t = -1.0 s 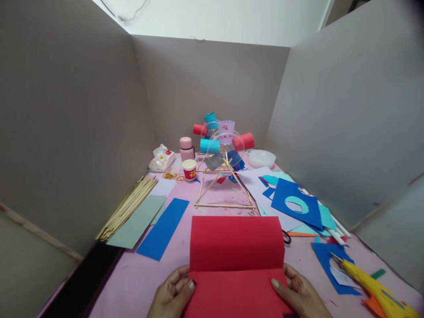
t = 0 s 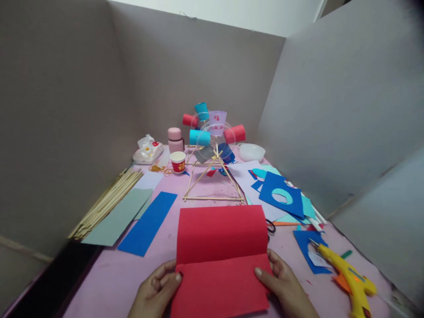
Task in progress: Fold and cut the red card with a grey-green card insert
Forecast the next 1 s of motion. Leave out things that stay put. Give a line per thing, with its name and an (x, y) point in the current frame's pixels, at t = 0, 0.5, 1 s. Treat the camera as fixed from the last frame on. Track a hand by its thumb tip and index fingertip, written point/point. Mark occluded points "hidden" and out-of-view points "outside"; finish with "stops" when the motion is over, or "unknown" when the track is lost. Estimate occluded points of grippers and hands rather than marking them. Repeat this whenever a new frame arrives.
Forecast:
right hand: (257, 267)/(252, 248) (262, 263)/(253, 245) (261, 264)/(257, 241)

